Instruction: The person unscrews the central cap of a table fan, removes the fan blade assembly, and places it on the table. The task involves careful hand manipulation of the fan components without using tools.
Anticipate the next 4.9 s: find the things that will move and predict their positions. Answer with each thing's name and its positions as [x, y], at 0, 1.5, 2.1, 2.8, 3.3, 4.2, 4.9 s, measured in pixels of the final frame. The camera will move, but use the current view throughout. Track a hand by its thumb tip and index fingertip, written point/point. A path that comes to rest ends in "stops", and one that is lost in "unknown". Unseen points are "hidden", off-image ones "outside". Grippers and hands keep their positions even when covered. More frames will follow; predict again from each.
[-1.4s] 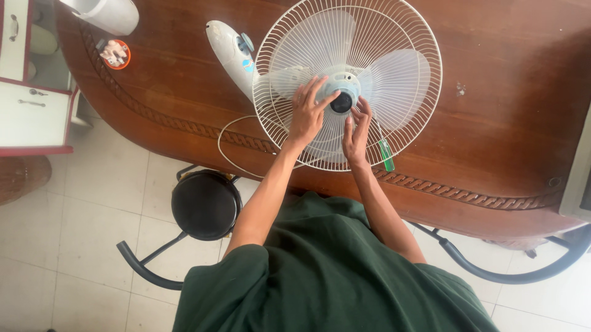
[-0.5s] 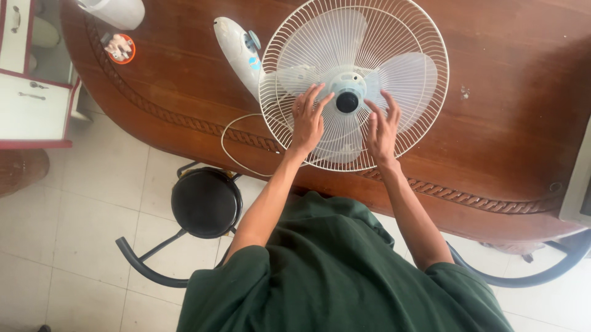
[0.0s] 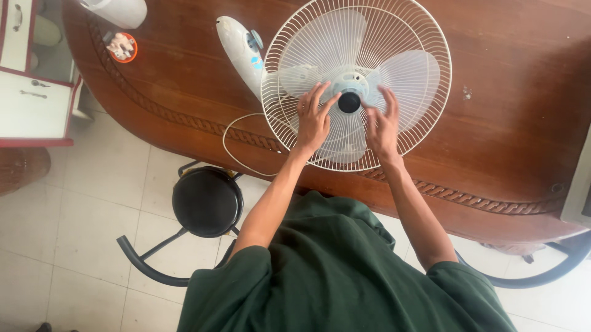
left hand: [325, 113]/[339, 95] [331, 114]/[344, 96] [354, 102]/[362, 100] [341, 105]/[351, 91] [345, 108]/[351, 92] [354, 114]/[348, 91] [357, 117]/[349, 94]
right hand: [370, 110]/[362, 107] [359, 122]/[359, 111] [353, 114]/[350, 123] [369, 103]/[351, 118] [366, 103]/[353, 117] [362, 110]/[345, 121] [363, 117]/[350, 121]

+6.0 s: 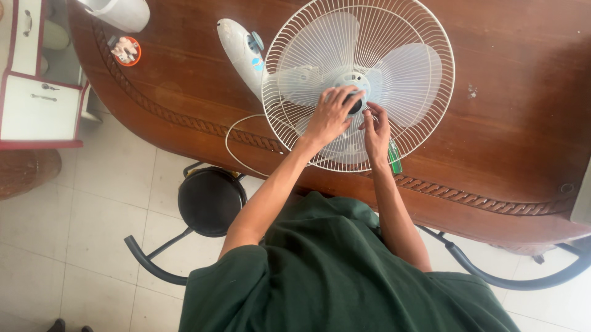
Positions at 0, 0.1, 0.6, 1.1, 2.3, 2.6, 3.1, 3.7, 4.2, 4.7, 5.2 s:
black round fan cap: [353, 103] [351, 104] [352, 104] [351, 104] [351, 101] [350, 101] [346, 112] [332, 132] [327, 139] [328, 147] [368, 156]
left hand: [350, 120]/[360, 93] [354, 119]/[349, 88] [350, 120]/[353, 93] [347, 116]/[353, 96] [349, 115]/[355, 96] [349, 114]/[356, 96] [344, 125]/[347, 106] [334, 147]/[329, 124] [325, 154]/[322, 131] [327, 160]/[325, 136] [356, 164]/[361, 144]
right hand: [367, 112]/[369, 103] [365, 112]/[368, 101] [352, 115]/[363, 99] [355, 113]/[363, 101] [355, 112]/[362, 106] [354, 113]/[361, 107] [352, 123]/[357, 116] [332, 145]/[341, 131] [320, 155]/[333, 140] [321, 160]/[335, 148] [360, 171]/[377, 160]

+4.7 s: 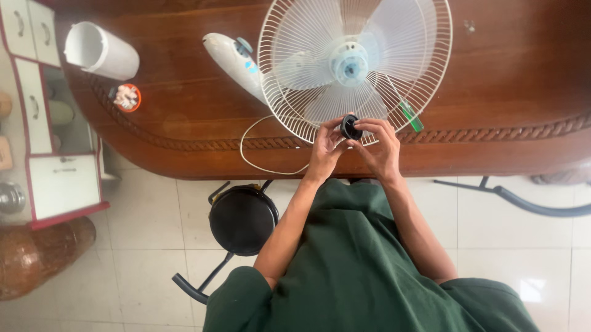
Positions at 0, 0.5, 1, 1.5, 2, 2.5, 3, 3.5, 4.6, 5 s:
black round fan cap: [351, 127] [393, 125] [458, 125] [474, 129] [464, 125] [453, 128] [452, 130] [451, 129] [473, 125] [473, 125]
left hand: [353, 142]/[344, 119] [382, 137]/[381, 117] [443, 131]/[440, 118] [458, 135]/[455, 124] [448, 129]/[446, 121] [436, 130]/[433, 126] [435, 131]/[434, 126] [434, 133]/[435, 124] [456, 121]/[451, 116] [459, 118]/[455, 114]
right hand: [348, 142]/[359, 126] [390, 142]/[405, 124] [471, 134]/[483, 120] [489, 130]/[492, 120] [481, 128]/[481, 118] [470, 130]/[468, 120] [468, 131]/[466, 123] [468, 131]/[465, 123] outside outside

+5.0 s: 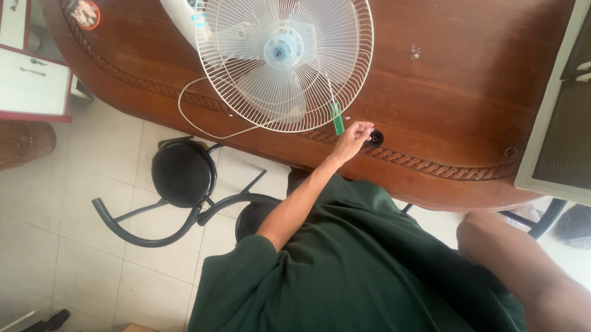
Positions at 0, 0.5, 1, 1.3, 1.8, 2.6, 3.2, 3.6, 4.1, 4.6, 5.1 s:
left hand: [369, 129]/[371, 126] [326, 102]/[333, 109] [258, 86]/[264, 88] [253, 87]/[256, 80] [247, 85]/[252, 70] [265, 77]/[261, 55] [274, 66]/[271, 42] [276, 64]/[274, 40] [274, 63]/[274, 41] [266, 61]/[268, 40] [263, 63]/[261, 42]
right hand: [481, 199]/[473, 187] [369, 109]/[368, 115] [308, 90]/[307, 83] [288, 87]/[293, 79] [282, 92]/[286, 86] [297, 85]/[310, 80] [295, 70]/[305, 69] [294, 68]/[300, 67] [298, 70]/[303, 72] [290, 68]/[295, 67] [289, 68]/[295, 72]

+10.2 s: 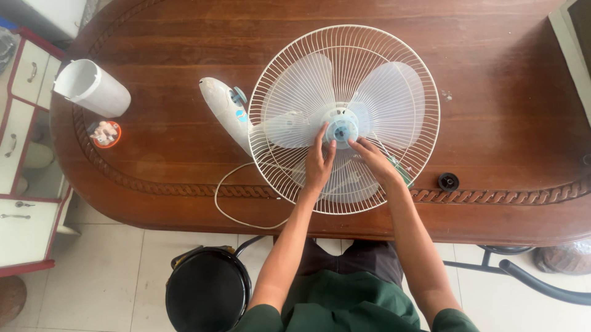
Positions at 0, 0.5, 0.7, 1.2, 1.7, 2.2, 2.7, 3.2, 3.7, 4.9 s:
left hand: [335, 144]/[326, 123] [338, 151]/[329, 152] [336, 151]/[325, 143] [341, 144]/[329, 134] [338, 143]/[329, 135] [338, 143]/[330, 137] [338, 138]/[331, 136] stops

